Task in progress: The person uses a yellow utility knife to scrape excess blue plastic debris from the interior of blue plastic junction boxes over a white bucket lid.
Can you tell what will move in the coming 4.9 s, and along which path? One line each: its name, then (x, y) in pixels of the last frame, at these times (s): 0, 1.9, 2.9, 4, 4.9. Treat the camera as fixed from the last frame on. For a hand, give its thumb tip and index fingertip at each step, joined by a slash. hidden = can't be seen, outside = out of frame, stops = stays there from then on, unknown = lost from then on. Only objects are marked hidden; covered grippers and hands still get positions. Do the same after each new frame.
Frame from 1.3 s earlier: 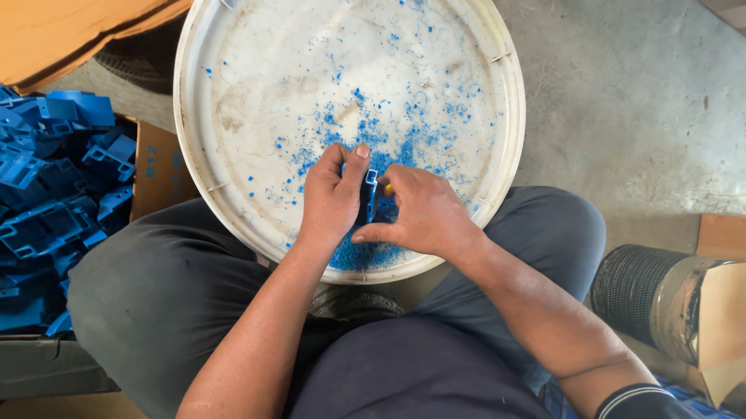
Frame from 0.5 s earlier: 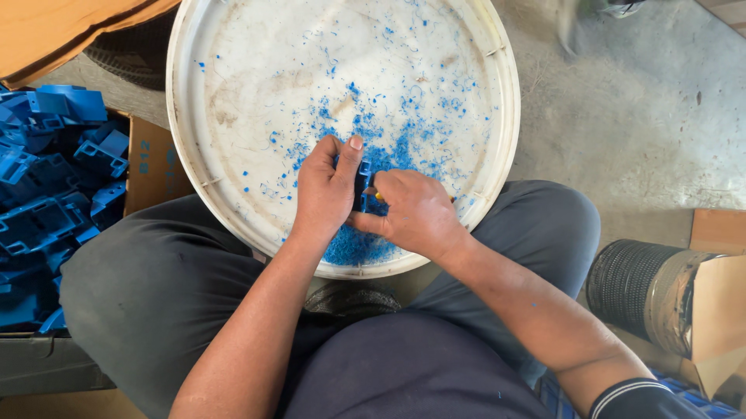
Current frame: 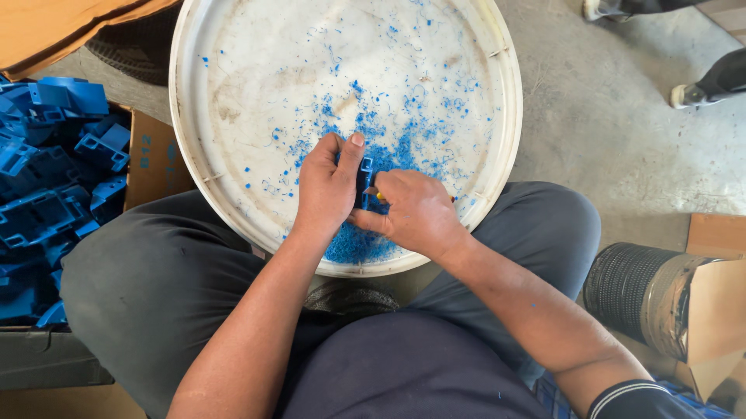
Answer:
blue plastic junction box: (364, 184) (346, 183) (371, 164) (376, 183) (364, 170)
yellow utility knife: (380, 196) (373, 198) (395, 183) (388, 165) (397, 179)
left hand: (359, 136)/(348, 168) (330, 144)/(336, 156) (348, 133)/(347, 149) (369, 138)/(361, 163) (360, 130)/(349, 149)
right hand: (353, 219)/(384, 198) (355, 220)/(375, 217) (368, 189)/(396, 195) (390, 161)/(401, 164) (367, 204)/(391, 180)

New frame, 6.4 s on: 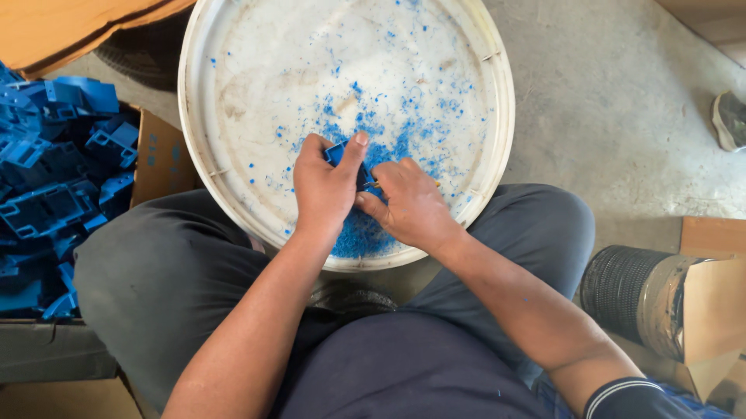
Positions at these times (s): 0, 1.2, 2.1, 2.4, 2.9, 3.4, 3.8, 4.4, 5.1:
blue plastic junction box: (353, 166) (356, 177) (361, 190) (361, 201) (361, 202) (361, 204) (363, 201) stops
yellow utility knife: (380, 184) (382, 195) (387, 182) (382, 189) (381, 189) (381, 193) (381, 198) (381, 199) (382, 205)
left hand: (363, 136)/(337, 163) (364, 139)/(345, 162) (359, 144)/(355, 150) (366, 156)/(360, 153) (366, 160)/(359, 156) (368, 160)/(358, 157) (369, 157)/(358, 156) stops
right hand: (357, 201)/(376, 181) (350, 215)/(385, 199) (357, 219)/(377, 185) (349, 237)/(382, 195) (349, 236)/(385, 198) (350, 238)/(386, 200) (348, 233)/(388, 205) (346, 230)/(388, 206) (347, 227)/(390, 212)

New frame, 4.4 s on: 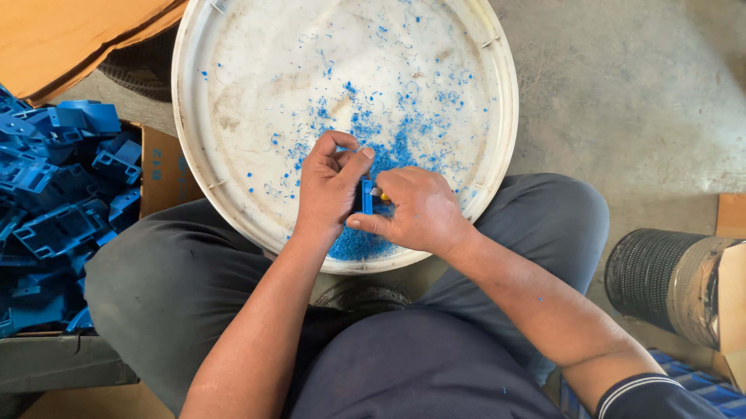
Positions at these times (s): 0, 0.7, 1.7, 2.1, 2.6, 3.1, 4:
blue plastic junction box: (365, 196) (365, 192) (367, 177) stops
yellow utility knife: (384, 196) (385, 201) (395, 168) (395, 167) (393, 177) (388, 182) hidden
left hand: (369, 152)/(357, 152) (368, 149)/(354, 151) (349, 140)/(359, 168) (351, 140)/(360, 168) (356, 141)/(362, 173) (360, 141)/(360, 178) (361, 140)/(353, 170)
right hand: (349, 228)/(391, 201) (350, 225)/(394, 208) (363, 207)/(390, 170) (359, 217)/(393, 172) (357, 221)/(395, 183) (355, 219)/(397, 191) (370, 189)/(398, 199)

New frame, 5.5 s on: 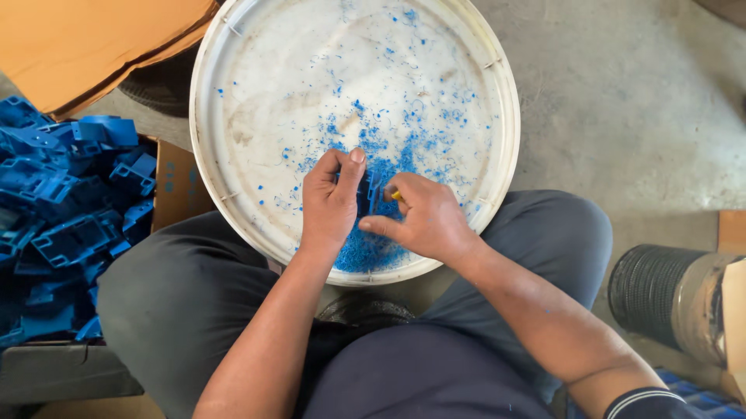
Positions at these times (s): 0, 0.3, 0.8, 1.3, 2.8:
yellow utility knife: (396, 196) (389, 196) (388, 196) (382, 207) (383, 211)
left hand: (357, 154)/(354, 180) (361, 155)/(358, 182) (363, 155)/(358, 182) (359, 152)/(354, 184) (332, 152)/(338, 177)
right hand: (363, 227)/(393, 202) (359, 239)/(388, 196) (358, 243)/(388, 198) (355, 234)/(388, 211) (353, 226)/(390, 218)

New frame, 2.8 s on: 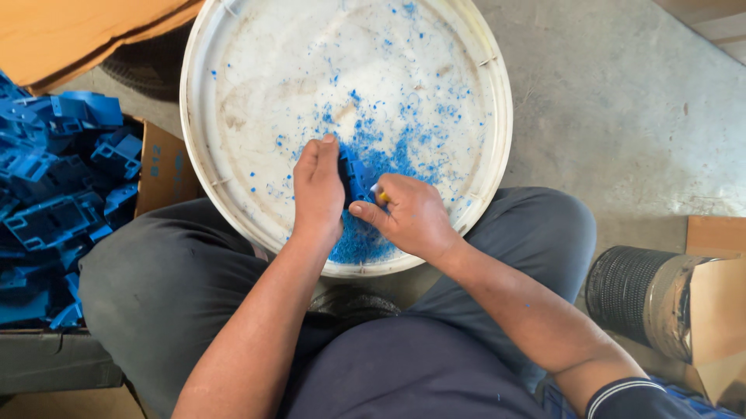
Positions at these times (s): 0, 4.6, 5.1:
blue plastic junction box: (352, 178) hidden (335, 184)
left hand: (331, 138)/(337, 163) (360, 130)/(351, 122) (327, 152)/(326, 161)

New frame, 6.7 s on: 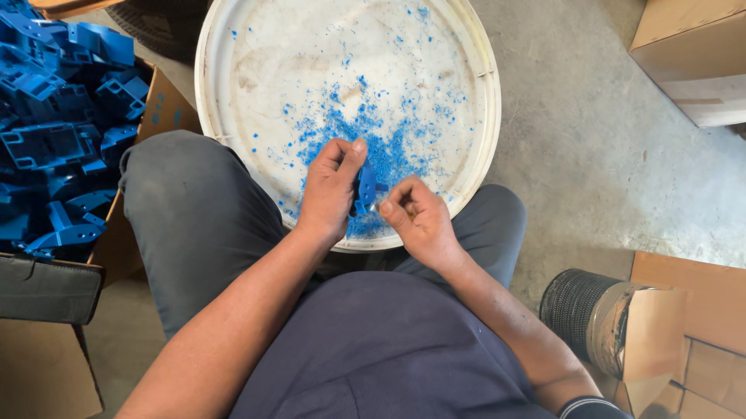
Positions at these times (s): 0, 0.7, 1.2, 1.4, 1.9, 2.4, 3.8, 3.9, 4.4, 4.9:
blue plastic junction box: (365, 190) (364, 190) (364, 191) (365, 193) (350, 192) (357, 202) (360, 186) (360, 185) (358, 189) (378, 172)
yellow utility knife: (385, 209) (383, 202) (380, 202) (379, 206) (376, 213) (392, 236) (392, 211) (397, 207) (400, 204) (400, 184)
left hand: (360, 145)/(358, 164) (356, 144)/(354, 163) (356, 144)/(355, 163) (360, 147)/(357, 167) (349, 145)/(348, 162) (360, 167)/(360, 156) (343, 148)/(356, 157) (343, 149)/(356, 157) (343, 153)/(357, 159) (388, 172)/(375, 154)
right hand: (381, 206)/(392, 204) (359, 219)/(380, 199) (358, 218)/(378, 193) (354, 223)/(376, 201) (353, 220)/(374, 220) (380, 203)/(380, 219) (363, 222)/(395, 220) (365, 220)/(395, 219) (366, 218)/(383, 205) (385, 187)/(387, 177)

